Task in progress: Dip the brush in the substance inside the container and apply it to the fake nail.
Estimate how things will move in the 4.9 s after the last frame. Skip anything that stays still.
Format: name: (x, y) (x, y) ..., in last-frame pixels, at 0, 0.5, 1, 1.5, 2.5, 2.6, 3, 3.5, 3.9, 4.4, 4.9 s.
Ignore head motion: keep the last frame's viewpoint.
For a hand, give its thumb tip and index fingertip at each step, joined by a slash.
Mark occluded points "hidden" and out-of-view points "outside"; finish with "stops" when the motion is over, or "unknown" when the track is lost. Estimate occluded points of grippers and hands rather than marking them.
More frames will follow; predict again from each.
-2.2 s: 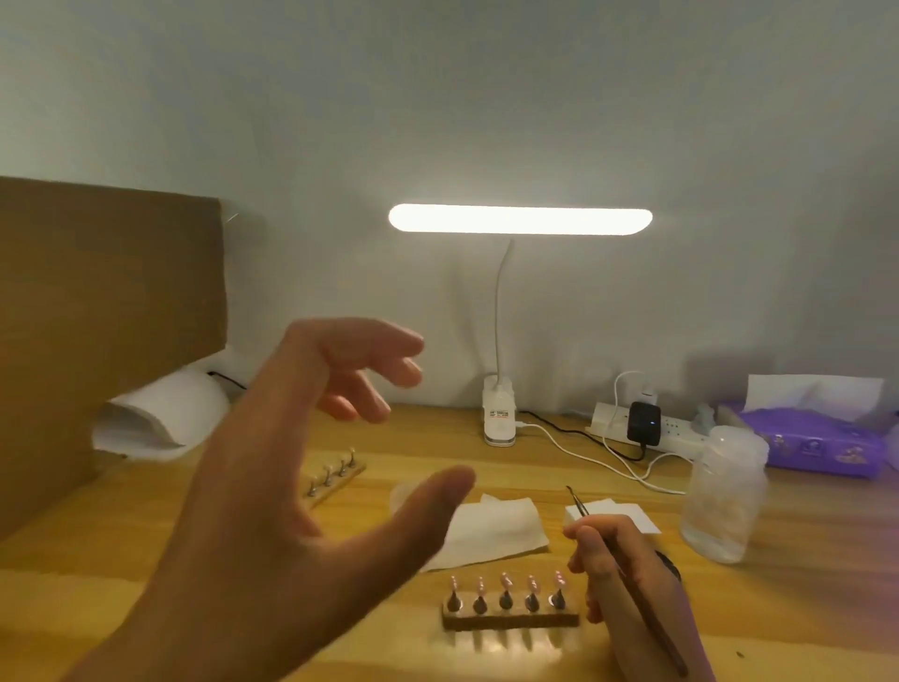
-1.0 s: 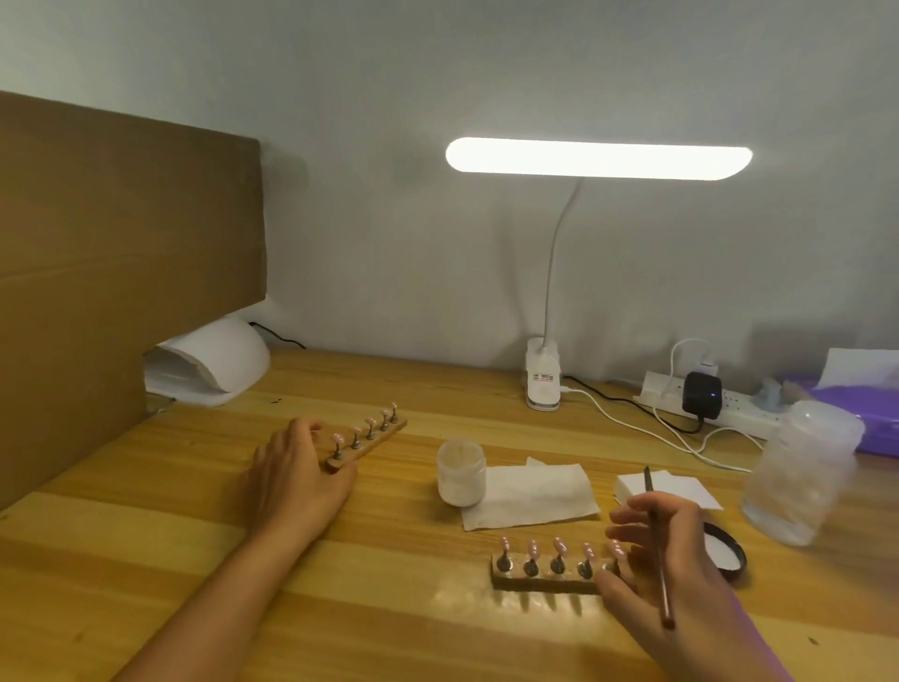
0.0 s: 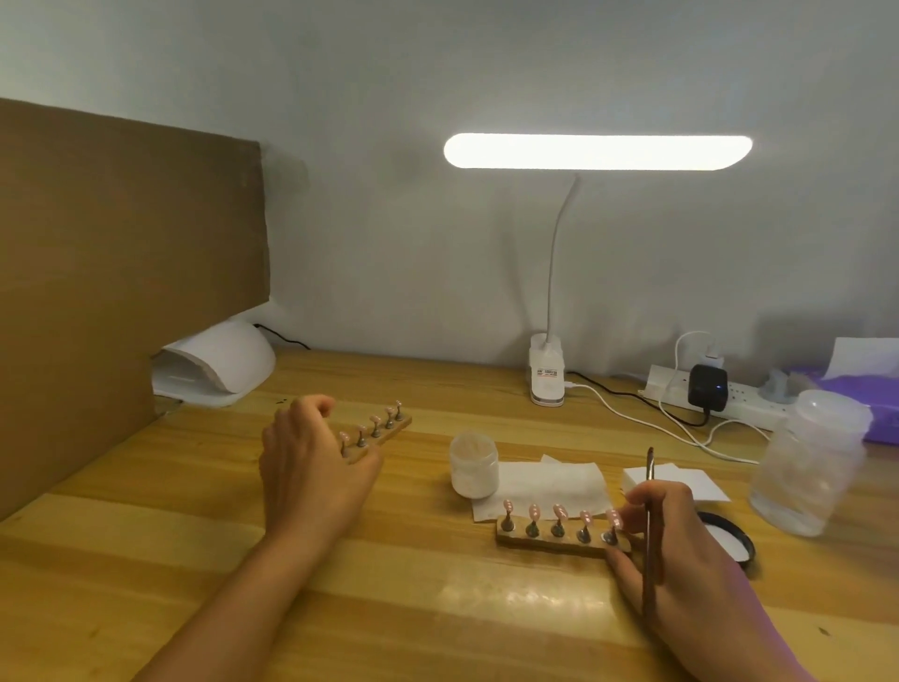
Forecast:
thin brown nail brush: (649, 534) (648, 544) (642, 545) (637, 541) (764, 539) (769, 593) (648, 582) (645, 566) (687, 615) (640, 601) (626, 582)
small translucent jar: (473, 465) (473, 465) (473, 465) (486, 461) (510, 497) (534, 527) (549, 548) (544, 540) (509, 496) (440, 462) (440, 454)
pink fake nail on metal peg: (507, 518) (507, 518) (507, 518) (507, 518) (507, 518) (507, 518) (507, 518) (507, 518) (507, 518) (507, 518) (526, 515)
left hand: (373, 444)/(329, 401) (365, 452)/(351, 435) (486, 489)/(442, 420) (492, 481)/(453, 426) (538, 541)/(482, 462) (558, 577)/(511, 491) (567, 597)/(537, 506) (568, 586)/(536, 499) (534, 529)/(495, 463) (460, 480)/(414, 422) (524, 506)/(515, 497)
right hand: (594, 561)/(625, 496) (602, 562)/(627, 506) (601, 554)/(623, 513) (598, 536)/(618, 507) (708, 501)/(665, 464) (683, 543)/(667, 515) (590, 561)/(597, 556) (588, 551)/(592, 547) (624, 557)/(602, 530) (590, 564)/(572, 528) (580, 561)/(573, 521)

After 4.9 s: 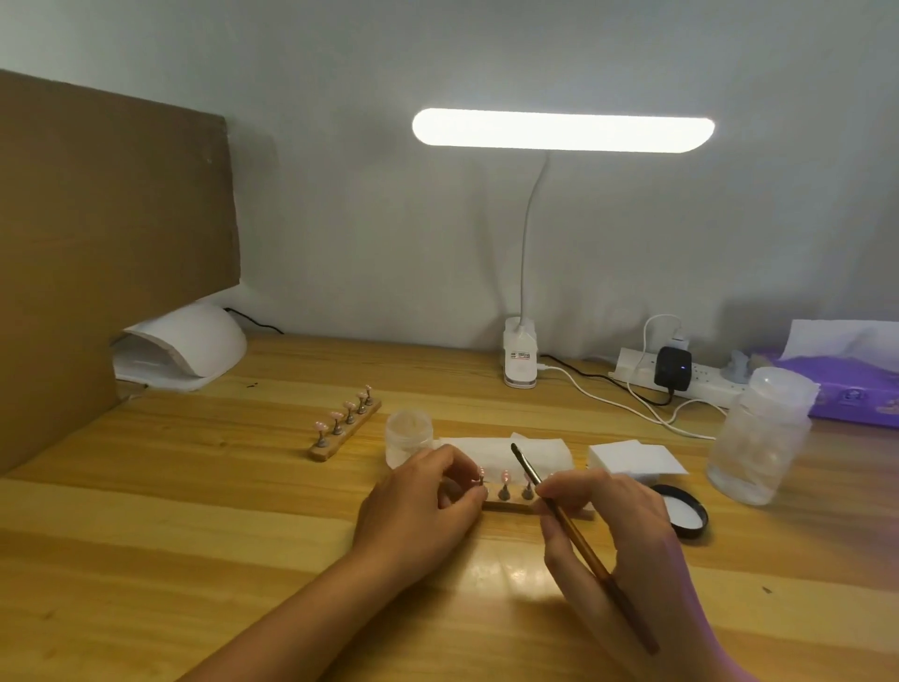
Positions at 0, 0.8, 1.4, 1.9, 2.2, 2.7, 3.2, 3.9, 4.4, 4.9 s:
left hand: (491, 481)/(482, 473) (480, 475)/(479, 477) (496, 477)/(496, 475) stops
right hand: (541, 530)/(534, 492) (526, 504)/(531, 475) (520, 511)/(531, 492) (518, 527)/(527, 511) (527, 488)/(544, 473) (527, 498)/(540, 497) (526, 515)/(541, 497) (531, 497)/(542, 478) (531, 495)/(546, 502) (528, 506)/(543, 509)

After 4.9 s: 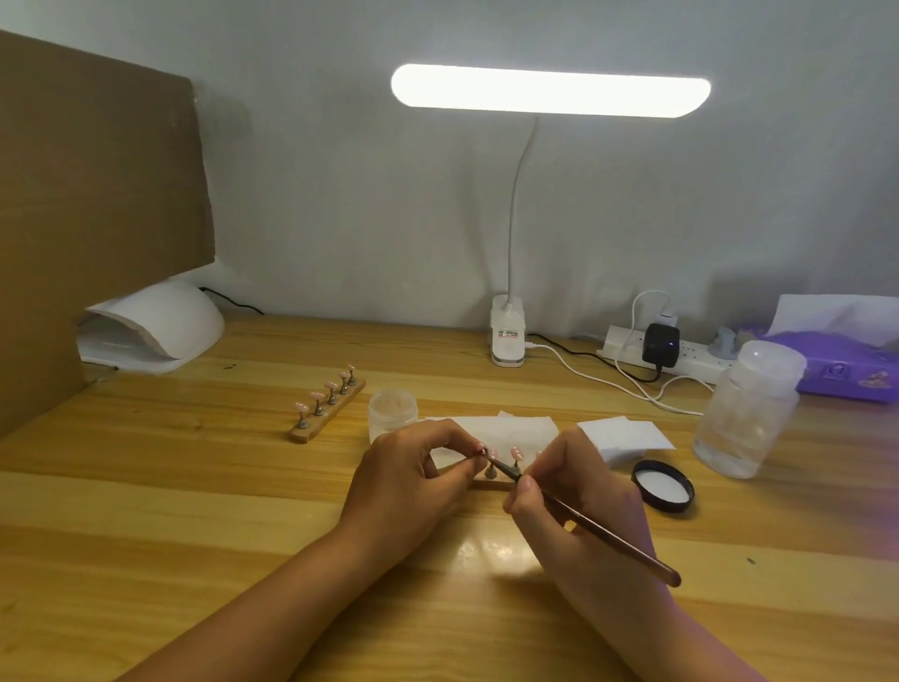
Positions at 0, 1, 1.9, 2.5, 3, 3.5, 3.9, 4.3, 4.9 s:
thin brown nail brush: (580, 519) (581, 512) (602, 501) (596, 495) (587, 498) (590, 498) (596, 511) (594, 512) (585, 525)
pink fake nail on metal peg: (490, 470) (490, 470) (490, 470) (490, 470) (491, 460) (495, 467) (490, 449) (492, 441) (493, 443)
left hand: (482, 462)/(486, 454) (486, 460)/(488, 460) (478, 458)/(478, 455) (482, 464)/(476, 464) (490, 462)/(490, 445) (501, 466)/(497, 457) (490, 452)/(493, 447) (489, 448)/(498, 439) (492, 447)/(500, 438)
right hand: (515, 485)/(530, 487) (519, 478)/(530, 478) (546, 457)/(550, 452) (541, 452)/(547, 449) (536, 454)/(542, 449) (537, 447)/(544, 446) (529, 466)/(550, 455) (529, 450)/(550, 442) (516, 477)/(533, 470)

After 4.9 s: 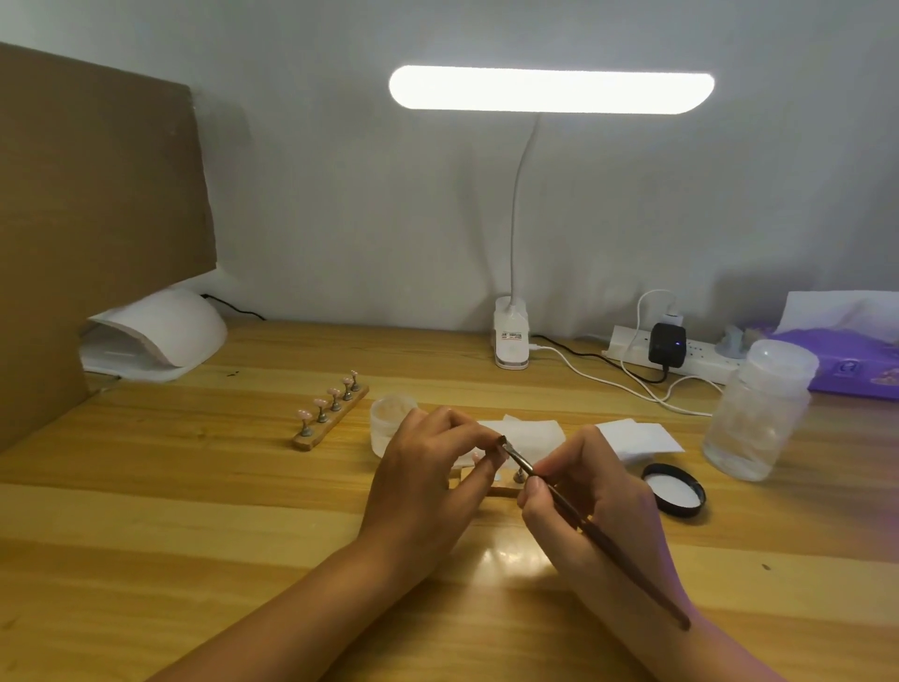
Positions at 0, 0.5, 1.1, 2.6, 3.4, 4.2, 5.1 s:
thin brown nail brush: (594, 533) (628, 535) (611, 532) (606, 535) (621, 544) (607, 524) (613, 531)
right hand: (523, 483)/(540, 476) (553, 467)/(561, 464) (532, 480)/(549, 472) (530, 490)/(546, 478) (539, 495)/(554, 482) (529, 477)/(545, 476) (531, 481)/(548, 482)

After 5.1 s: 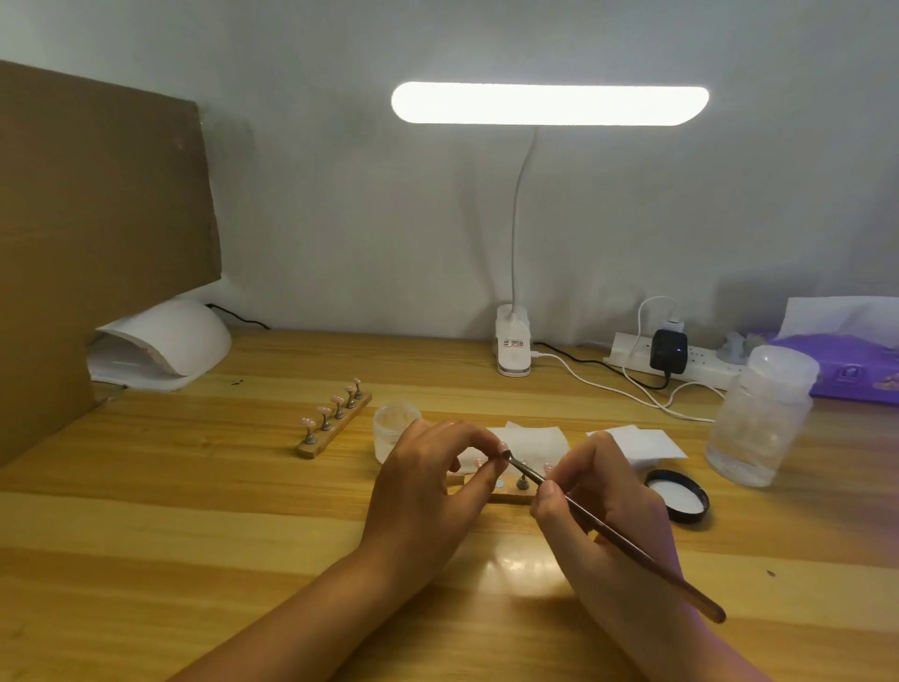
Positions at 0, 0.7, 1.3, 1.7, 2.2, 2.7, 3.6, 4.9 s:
thin brown nail brush: (615, 537) (618, 539) (609, 511) (611, 518) (604, 531) (602, 538) (629, 524) (631, 525)
left hand: (501, 465)/(503, 456) (499, 464)/(506, 455) (494, 440)/(497, 437) (509, 447)/(508, 442) (504, 454)/(511, 444) (507, 456)/(510, 445) (509, 459)/(513, 451) (513, 460)/(512, 459)
right hand: (533, 487)/(550, 487) (547, 477)/(554, 473) (553, 464)/(570, 444) (555, 469)/(567, 447) (541, 490)/(543, 472) (537, 498)/(539, 482) (557, 466)/(574, 464) (563, 471)/(568, 468)

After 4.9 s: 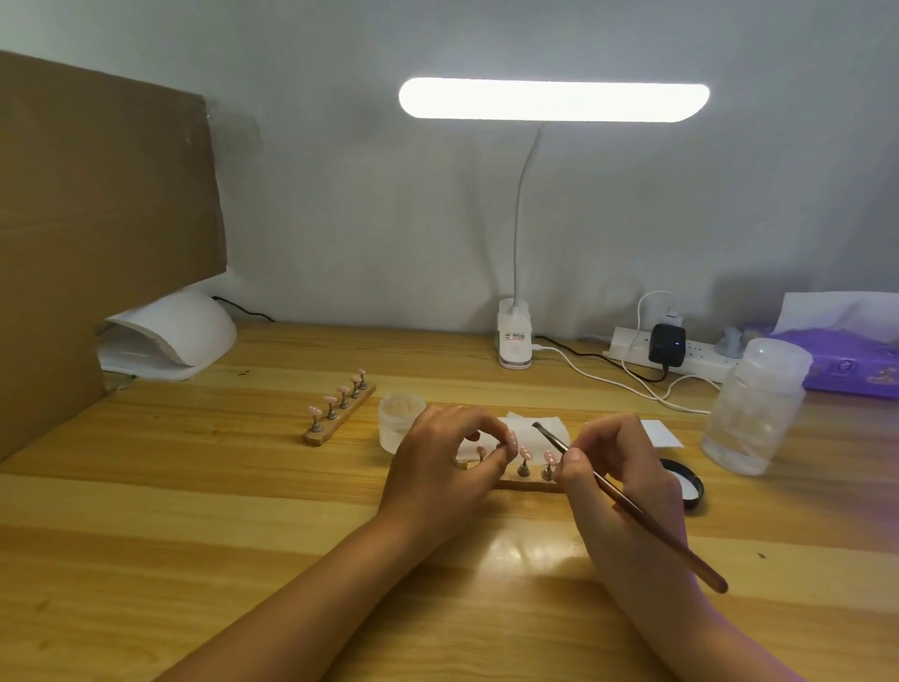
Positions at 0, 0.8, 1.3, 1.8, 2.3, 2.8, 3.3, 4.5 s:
thin brown nail brush: (629, 506) (623, 500) (617, 495) (603, 490) (616, 498) (624, 512) (617, 518) (618, 518)
pink fake nail on metal peg: (510, 443) (502, 457) (491, 463) (490, 465) (490, 465) (490, 465) (490, 465) hidden
pink fake nail on metal peg: (524, 463) (524, 463) (524, 463) (512, 463) (517, 465) (510, 448) (515, 442) (511, 435)
left hand: (515, 447)/(514, 446) (516, 465)/(507, 457) (506, 470)/(502, 459) (522, 468)/(513, 449) (520, 470)/(520, 460) (505, 450)/(510, 447) (510, 447)/(516, 442) (504, 443)/(510, 437)
right hand: (564, 456)/(569, 453) (559, 452)/(566, 455) (553, 451)/(565, 445) (547, 455)/(564, 436) (557, 454)/(573, 457) (551, 467)/(573, 460) (546, 472)/(559, 465) (547, 475)/(558, 470)

